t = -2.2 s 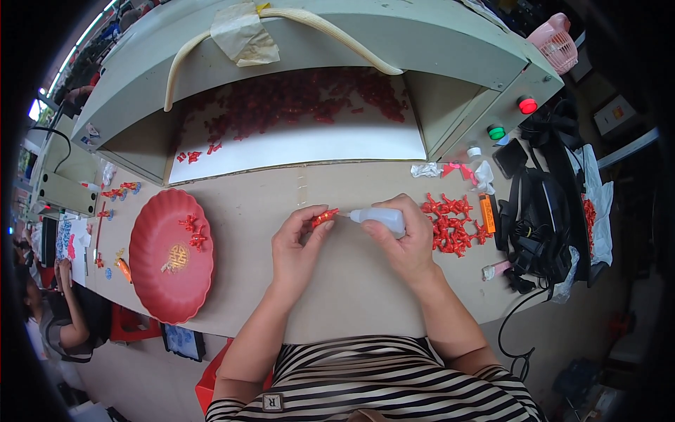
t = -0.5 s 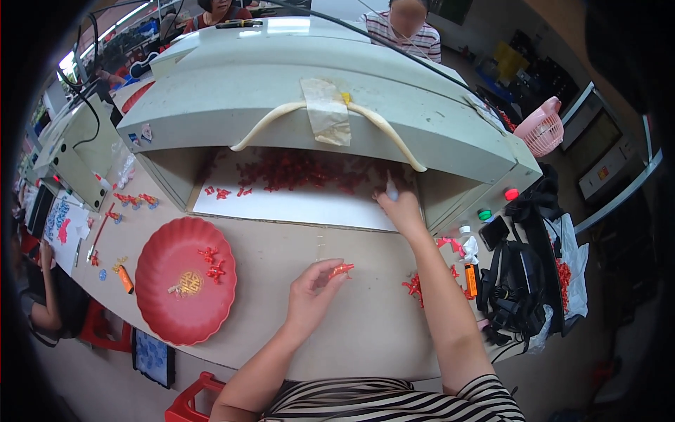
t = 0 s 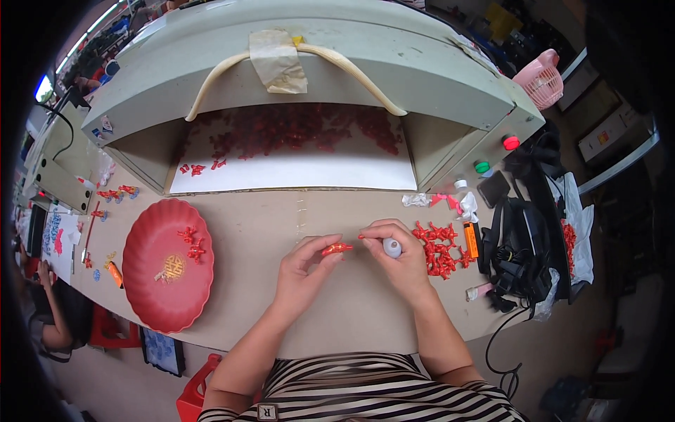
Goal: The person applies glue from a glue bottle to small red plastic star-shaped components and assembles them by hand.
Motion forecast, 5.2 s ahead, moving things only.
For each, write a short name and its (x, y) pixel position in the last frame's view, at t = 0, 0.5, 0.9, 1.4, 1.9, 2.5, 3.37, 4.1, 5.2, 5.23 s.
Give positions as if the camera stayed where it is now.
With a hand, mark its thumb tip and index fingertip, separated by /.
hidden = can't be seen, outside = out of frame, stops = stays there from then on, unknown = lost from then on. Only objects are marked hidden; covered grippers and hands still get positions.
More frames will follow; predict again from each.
small translucent glue bottle: (392, 248) (390, 255) (392, 253) (388, 257) (386, 258) stops
small red plastic limb piece: (362, 237) (358, 245) (356, 245) (352, 249) (351, 251) stops
right hand: (369, 242)/(369, 231) (362, 254)/(365, 241) (365, 250)/(366, 240) (362, 254)/(363, 244) (361, 255)/(361, 246) (359, 257)/(359, 247) (361, 255)/(359, 245) (359, 256)/(355, 246) stops

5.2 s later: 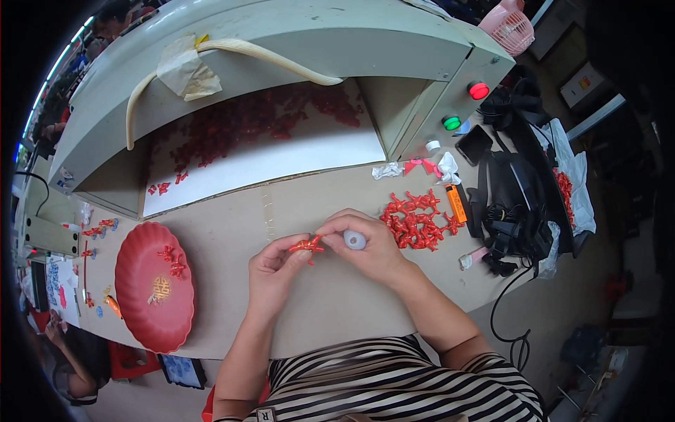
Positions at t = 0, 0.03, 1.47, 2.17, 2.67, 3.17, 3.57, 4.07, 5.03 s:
red plastic star-shaped figure: (306, 246) (306, 245) (302, 244) (304, 245) (306, 245) (305, 245) (299, 233) (302, 233) (304, 233)

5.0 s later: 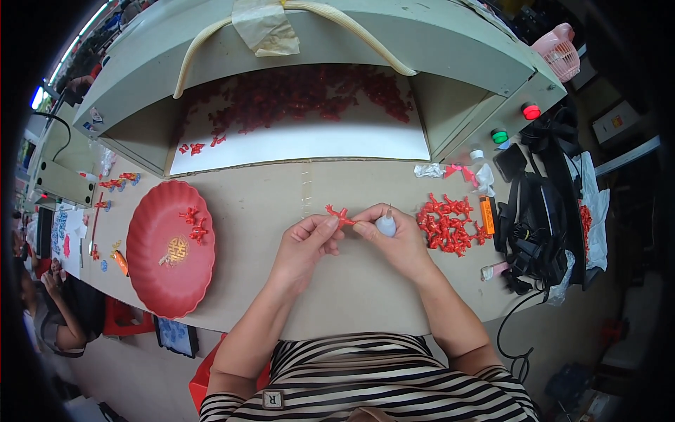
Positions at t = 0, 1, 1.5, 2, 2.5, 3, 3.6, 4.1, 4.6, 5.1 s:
small translucent glue bottle: (386, 225) (404, 215) (388, 222) (383, 223) (450, 215) (484, 217) (479, 220) (485, 198) stops
red plastic star-shaped figure: (340, 216) (360, 206) (343, 213) (337, 212) (408, 200) hidden hidden hidden hidden hidden
small red plastic limb piece: (350, 223) (352, 220) (353, 219) (347, 219) (418, 205) hidden hidden hidden hidden hidden
right hand: (358, 227)/(359, 223) (380, 214)/(381, 213) (361, 225)/(361, 220) (356, 224)/(357, 220) (428, 213)/(429, 210) (466, 205)/(466, 198) (462, 210)/(467, 199) (484, 202)/(483, 192) (489, 207)/(491, 193) (489, 207)/(492, 193)

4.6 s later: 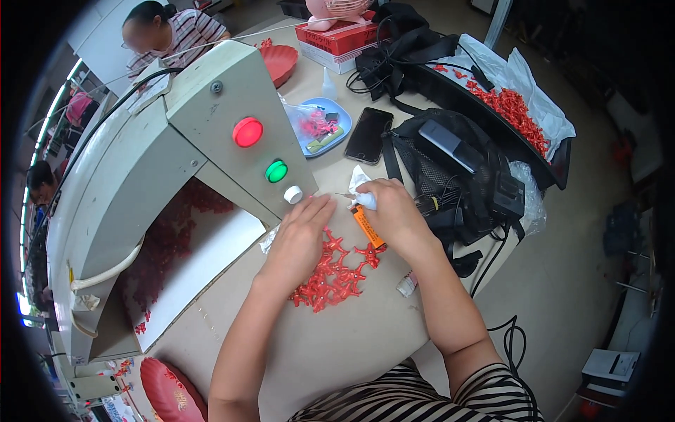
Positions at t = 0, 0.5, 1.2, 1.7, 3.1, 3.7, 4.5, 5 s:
small translucent glue bottle: (365, 199) (368, 200) (361, 213) (357, 215) (273, 339) (264, 309) (266, 296) (261, 317)
red plastic figure body: hidden hidden hidden hidden hidden (209, 291) (239, 315) (242, 325)
left hand: (317, 229)/(331, 206) (333, 392)/(338, 393) outside outside (203, 261)/(196, 247) (219, 303)/(218, 289) (244, 325)/(238, 306) (247, 334)/(241, 315)
right hand: (373, 208)/(366, 191) (373, 209)/(366, 191) (353, 220)/(346, 208) (353, 221)/(344, 212) (269, 351)/(263, 338) (268, 323)/(260, 307) (264, 293)/(267, 288) (258, 325)/(264, 307)

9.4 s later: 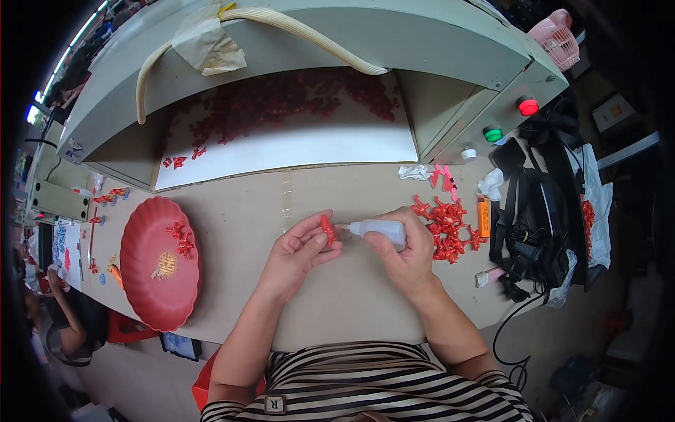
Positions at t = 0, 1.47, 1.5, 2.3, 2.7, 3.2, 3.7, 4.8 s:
small translucent glue bottle: (379, 230) (356, 97) (343, 99) (251, 139) (388, 214) (384, 236) (378, 241) (378, 241)
red plastic figure body: (328, 228) (320, 209) (321, 213) (312, 220) (321, 216) (333, 225) stops
small red plastic limb piece: hidden hidden hidden hidden (358, 208) (348, 228) (342, 231) (341, 234)
left hand: (324, 236)/(329, 215) (306, 219)/(317, 197) (306, 221)/(318, 199) (306, 236)/(314, 207) (318, 227)/(321, 208) (332, 237)/(334, 222) stops
right hand: (365, 239)/(380, 225) (338, 104)/(343, 87) (326, 107)/(330, 90) (243, 154)/(243, 141) (358, 210)/(358, 197) (355, 236)/(358, 226) (347, 242)/(351, 231) (351, 242)/(348, 233)

